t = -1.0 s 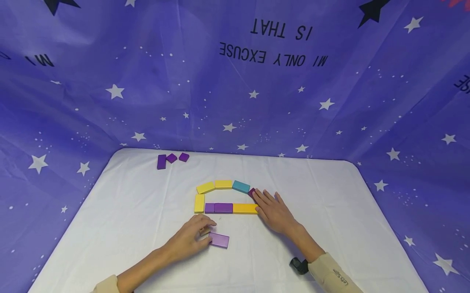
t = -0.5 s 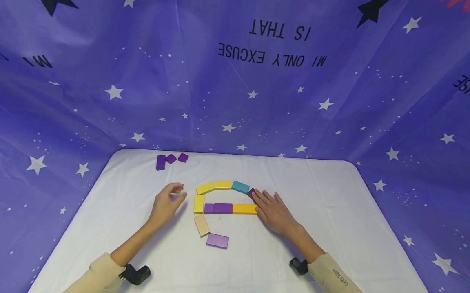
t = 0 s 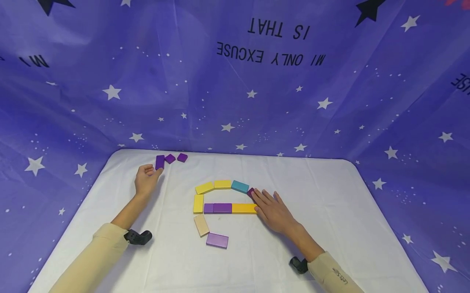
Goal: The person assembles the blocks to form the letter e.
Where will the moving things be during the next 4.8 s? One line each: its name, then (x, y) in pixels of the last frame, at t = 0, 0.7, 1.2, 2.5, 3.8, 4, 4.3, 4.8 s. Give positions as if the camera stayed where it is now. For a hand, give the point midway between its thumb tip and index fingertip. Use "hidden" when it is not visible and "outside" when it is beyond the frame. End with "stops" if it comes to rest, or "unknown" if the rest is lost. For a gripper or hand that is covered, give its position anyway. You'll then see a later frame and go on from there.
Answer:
purple rectangular block: (160, 162) (160, 161) (159, 163) (201, 193) (239, 237) stops
left hand: (154, 167) (155, 163) (155, 167) (194, 198) (234, 241) stops

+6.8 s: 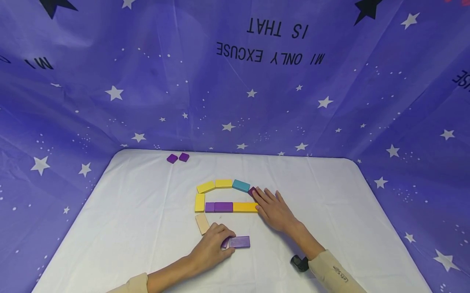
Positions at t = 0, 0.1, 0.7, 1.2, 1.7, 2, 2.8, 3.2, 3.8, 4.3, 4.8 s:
small purple square block: (172, 158) (172, 158) (172, 158) (172, 158) (172, 158) (172, 158) (172, 158) (172, 158) (172, 158) (172, 159) (185, 166)
left hand: (234, 245) (234, 245) (233, 246) (232, 246) (232, 246) (232, 247) (215, 212) (182, 172) (166, 159) (168, 161) (182, 168)

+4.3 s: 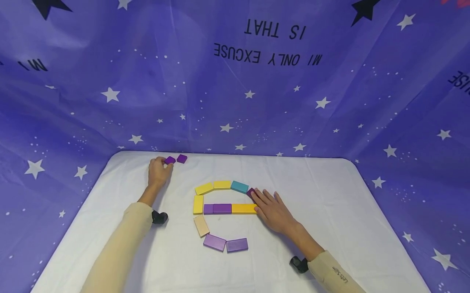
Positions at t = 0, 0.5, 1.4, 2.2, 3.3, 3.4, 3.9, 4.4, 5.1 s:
small purple square block: (170, 160) (183, 168) (233, 209) (253, 237) (253, 242) stops
left hand: (166, 163) (180, 169) (231, 213) (250, 240) (250, 245) stops

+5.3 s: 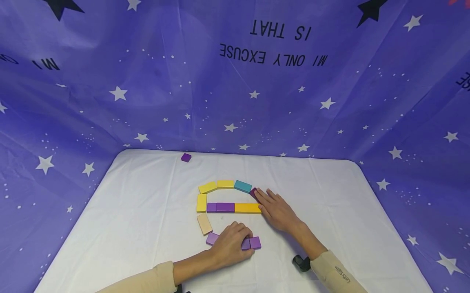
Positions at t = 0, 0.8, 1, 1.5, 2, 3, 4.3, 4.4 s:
small purple square block: (187, 157) (187, 157) (187, 157) (187, 157) (187, 157) (186, 156) (231, 192) (236, 199)
left hand: (252, 247) (252, 245) (247, 231) (207, 180) (188, 162) (183, 159) (228, 197) (234, 202)

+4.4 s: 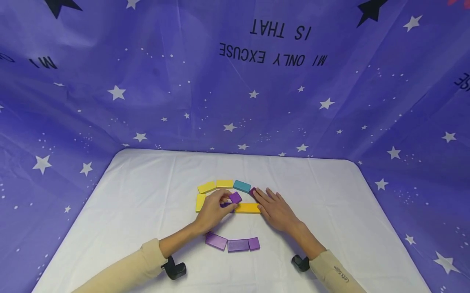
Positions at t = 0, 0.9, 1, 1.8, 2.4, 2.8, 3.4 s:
small purple square block: (236, 199) (262, 229) (263, 231) (264, 237) stops
left hand: (233, 202) (260, 234) (261, 235) (261, 241) stops

